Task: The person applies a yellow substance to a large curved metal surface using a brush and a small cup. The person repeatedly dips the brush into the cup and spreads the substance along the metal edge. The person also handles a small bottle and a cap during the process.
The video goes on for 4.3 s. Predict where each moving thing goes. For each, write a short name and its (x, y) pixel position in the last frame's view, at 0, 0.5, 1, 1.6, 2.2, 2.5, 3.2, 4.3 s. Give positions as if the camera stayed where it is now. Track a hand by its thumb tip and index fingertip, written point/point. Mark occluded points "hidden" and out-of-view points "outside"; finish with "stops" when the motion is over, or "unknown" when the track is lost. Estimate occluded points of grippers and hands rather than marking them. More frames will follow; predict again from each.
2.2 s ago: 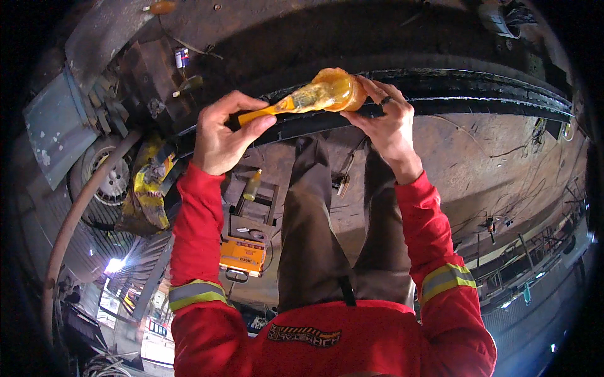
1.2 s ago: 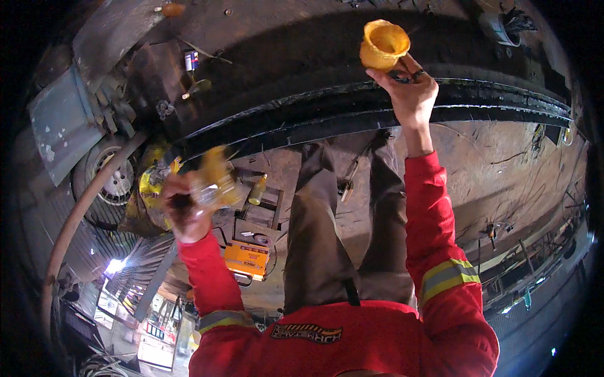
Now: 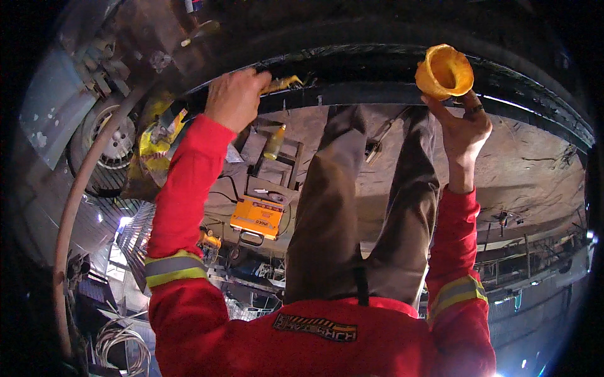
yellow-handled paintbrush: (276, 85) (291, 73) (280, 72) (302, 65) (301, 78) (312, 87) (313, 75) (276, 81)
small yellow cup: (444, 73) (446, 76) (441, 80) (439, 82) (443, 87) (445, 89) (449, 89) (412, 59)
left hand: (259, 92)/(264, 87) (272, 77)/(280, 69) (262, 79)/(260, 72) (287, 72)/(289, 63) (279, 82)/(286, 75) (296, 95)/(307, 89) (289, 86)/(298, 79) (259, 80)/(261, 67)
right hand: (428, 97)/(452, 78) (431, 99)/(454, 79) (427, 106)/(448, 83) (425, 108)/(446, 86) (430, 112)/(452, 90) (433, 114)/(455, 92) (435, 114)/(458, 92) (398, 91)/(420, 60)

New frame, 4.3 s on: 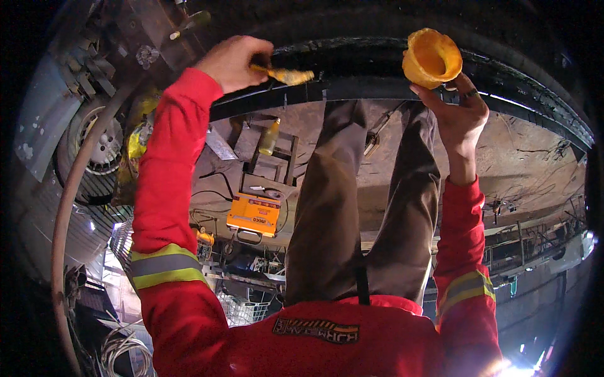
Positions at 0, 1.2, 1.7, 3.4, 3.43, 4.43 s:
yellow-handled paintbrush: (281, 74) (265, 61) (331, 67) (271, 81) (268, 83) (277, 75)
small yellow cup: (432, 58) (427, 56) (450, 63) (406, 83) (402, 80) (414, 72)
left hand: (262, 73)/(264, 59) (248, 69)/(245, 64) (313, 74)/(309, 69) (253, 81)/(250, 79) (250, 84)/(248, 81) (254, 71)/(265, 67)
right hand: (417, 90)/(440, 60) (410, 86)/(435, 59) (431, 92)/(456, 70) (387, 116)/(413, 89) (384, 116)/(410, 88) (397, 104)/(422, 76)

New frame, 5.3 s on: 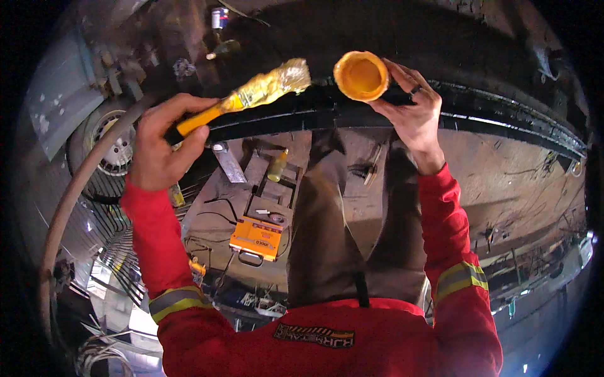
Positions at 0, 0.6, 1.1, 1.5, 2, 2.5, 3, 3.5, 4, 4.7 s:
yellow-handled paintbrush: (245, 97) (230, 145) (210, 160) (187, 164) (148, 213) (106, 238) (207, 127) (252, 105) hidden hidden
small yellow cup: (361, 76) (278, 109) (251, 122) (236, 110) (201, 78) (232, 98) (369, 78) (383, 99) (376, 100) (376, 98)
left hand: (205, 127)/(212, 104) (200, 166)/(196, 141) (200, 187)/(195, 170) (184, 198)/(181, 182) (152, 247)/(148, 226) (127, 271)/(121, 250) (193, 134)/(192, 129) (247, 98)/(240, 92) (226, 103)/(222, 99) (259, 97)/(255, 93)
right hand: (370, 97)/(385, 62) (311, 120)/(293, 77) (284, 137)/(264, 93) (261, 134)/(245, 89) (228, 111)/(221, 59) (252, 128)/(253, 84) (364, 108)/(381, 78) (378, 120)/(394, 94) (372, 120)/(386, 95) (372, 117)/(386, 91)

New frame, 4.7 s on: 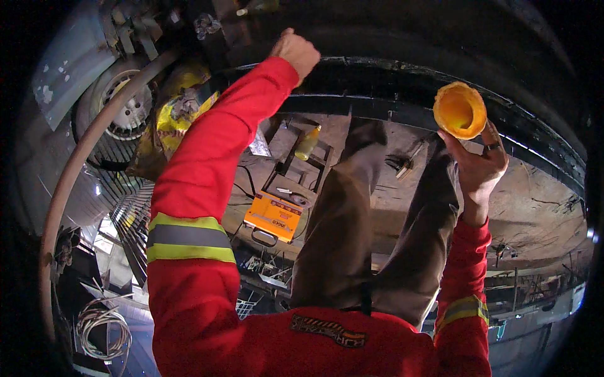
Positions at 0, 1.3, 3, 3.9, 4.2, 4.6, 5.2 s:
yellow-handled paintbrush: hidden (302, 84) (347, 84) (238, 88) (229, 79) (230, 91) (223, 88)
small yellow cup: (460, 110) (469, 119) (476, 121) (408, 78) (411, 76) (388, 73) (392, 71)
left hand: (301, 66)/(298, 60) (300, 71)/(296, 58) (337, 74)/(321, 62) (236, 80)/(228, 69) (221, 77)/(215, 70) (220, 89)/(218, 87) (209, 90)/(207, 85)
right hand: (448, 131)/(473, 107) (456, 141)/(482, 117) (460, 143)/(488, 118) (401, 106)/(421, 67) (404, 104)/(424, 66) (383, 100)/(400, 60) (385, 96)/(402, 61)

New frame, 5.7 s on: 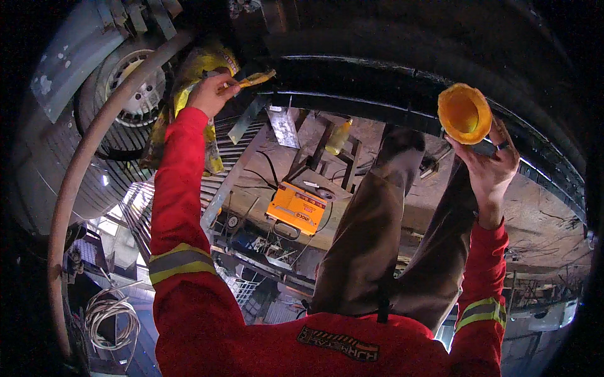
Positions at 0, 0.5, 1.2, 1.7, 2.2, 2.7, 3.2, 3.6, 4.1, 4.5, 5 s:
yellow-handled paintbrush: (251, 80) (261, 80) (269, 84) (245, 83) (242, 86) (258, 100) (261, 82) (264, 89) (274, 81) (318, 74) (274, 79)
small yellow cup: (464, 113) (457, 115) (452, 114) (449, 106) (455, 114) (456, 118) (454, 113) (451, 106) (447, 109) (454, 119) (467, 127)
left hand: (238, 90)/(233, 86) (244, 84)/(248, 74) (255, 77)/(259, 76) (225, 85)/(236, 76) (232, 92)/(231, 81) (242, 109)/(241, 104) (251, 83)/(245, 81) (252, 91)/(246, 82) (262, 85)/(259, 77) (306, 68)/(289, 73) (264, 76)/(252, 73)
right hand: (455, 136)/(479, 104) (447, 138)/(472, 105) (446, 136)/(469, 102) (443, 130)/(465, 95) (449, 136)/(471, 102) (448, 140)/(473, 106) (447, 136)/(472, 102) (446, 130)/(471, 94) (444, 133)/(466, 97) (446, 143)/(471, 107) (457, 151)/(486, 118)

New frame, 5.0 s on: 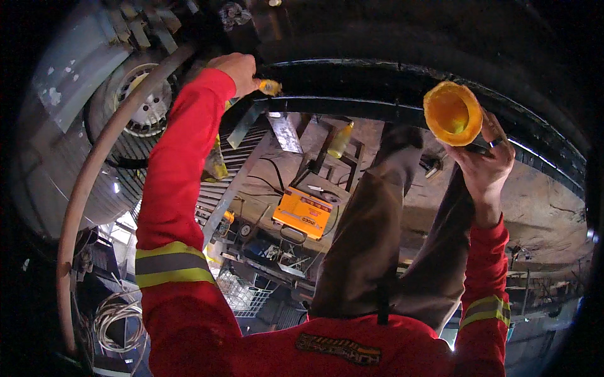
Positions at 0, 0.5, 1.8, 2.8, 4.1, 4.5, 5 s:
yellow-handled paintbrush: (266, 87) (308, 86) (413, 94) (545, 318) (487, 152) (486, 168) (397, 266)
small yellow cup: (452, 113) (484, 112) (515, 129) (549, 205) (514, 133) (524, 143) (509, 128)
left hand: (257, 84)/(245, 82) (298, 84)/(290, 74) (404, 88)/(391, 76) (526, 329)/(537, 333) (466, 163)/(463, 156) (464, 179)/(461, 173) (395, 259)/(398, 244)
right hand: (446, 139)/(469, 100) (471, 131)/(496, 105) (500, 147)/(522, 128) (538, 215)/(569, 205) (510, 145)/(530, 134) (512, 155)/(534, 139) (500, 142)/(516, 121)

